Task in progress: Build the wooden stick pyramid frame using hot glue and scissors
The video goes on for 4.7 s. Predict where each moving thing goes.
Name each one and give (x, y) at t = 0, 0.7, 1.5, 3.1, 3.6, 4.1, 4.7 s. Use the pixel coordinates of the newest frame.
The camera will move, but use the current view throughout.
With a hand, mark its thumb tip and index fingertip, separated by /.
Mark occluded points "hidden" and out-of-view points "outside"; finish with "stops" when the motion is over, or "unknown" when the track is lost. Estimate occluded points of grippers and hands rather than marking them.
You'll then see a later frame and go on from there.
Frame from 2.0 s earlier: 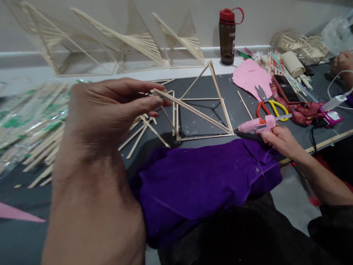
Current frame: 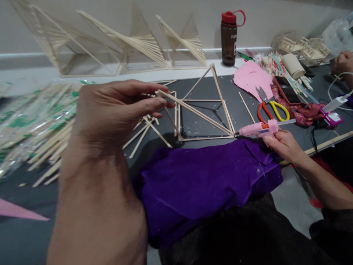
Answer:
pink hot glue gun: (261, 130) (260, 130) (268, 121) hidden (268, 85) stops
right hand: (262, 138)/(273, 149) (262, 138)/(270, 148) (267, 128)/(262, 135) unknown

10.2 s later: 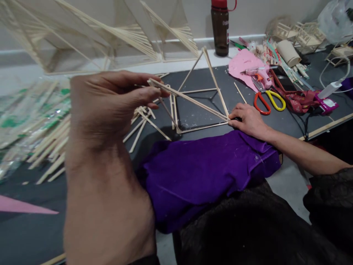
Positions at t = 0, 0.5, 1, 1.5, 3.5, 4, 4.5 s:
pair of long wooden sticks: (190, 100) (190, 99) (189, 99) (187, 98) (181, 100) (181, 99) (186, 100)

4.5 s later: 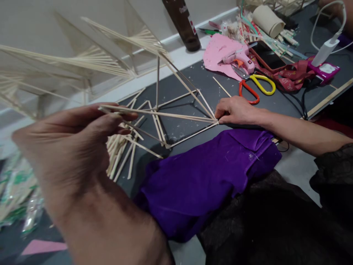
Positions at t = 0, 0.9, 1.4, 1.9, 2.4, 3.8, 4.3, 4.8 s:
pair of long wooden sticks: (159, 114) (158, 113) (161, 113) (160, 113) (163, 113) (161, 113) (164, 116) (164, 119)
left hand: (129, 118)/(124, 110) (127, 117)/(124, 109) (125, 118)/(118, 109) (126, 117)/(120, 109) (125, 116)/(119, 110) (127, 118)/(119, 110) (124, 116)/(117, 109) (123, 119)/(113, 111)
right hand: (221, 121)/(217, 119) (221, 118)/(217, 118) (220, 119)/(217, 122) (221, 119)/(217, 122) (220, 118)/(218, 121) (220, 119)/(217, 122) (150, 93)/(143, 105) (135, 110)/(141, 117)

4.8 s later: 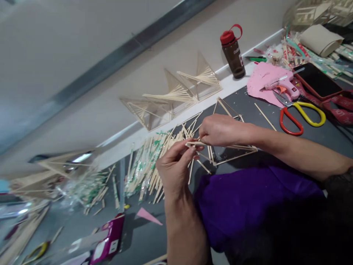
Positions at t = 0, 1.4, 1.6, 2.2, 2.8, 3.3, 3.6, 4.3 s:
left hand: (197, 146)/(193, 140) (197, 145)/(196, 140) (197, 144)/(195, 138) (199, 145)/(198, 139) (187, 147)/(192, 139) (193, 146)/(191, 138) stops
right hand: (204, 141)/(206, 143) (201, 147)/(207, 149) (198, 148)/(207, 149) (204, 148)/(207, 150) stops

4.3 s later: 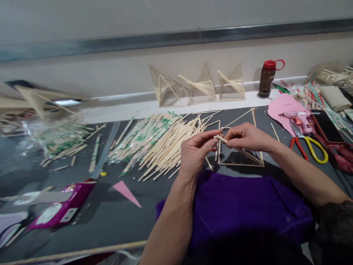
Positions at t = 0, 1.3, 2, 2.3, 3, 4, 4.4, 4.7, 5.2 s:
right hand: (227, 145)/(228, 148) (224, 145)/(222, 149) (225, 145)/(224, 150) (224, 145)/(221, 149) (226, 146)/(222, 149) (227, 144)/(224, 148) (225, 143)/(225, 147) (225, 142)/(225, 147) (269, 165)/(267, 166)

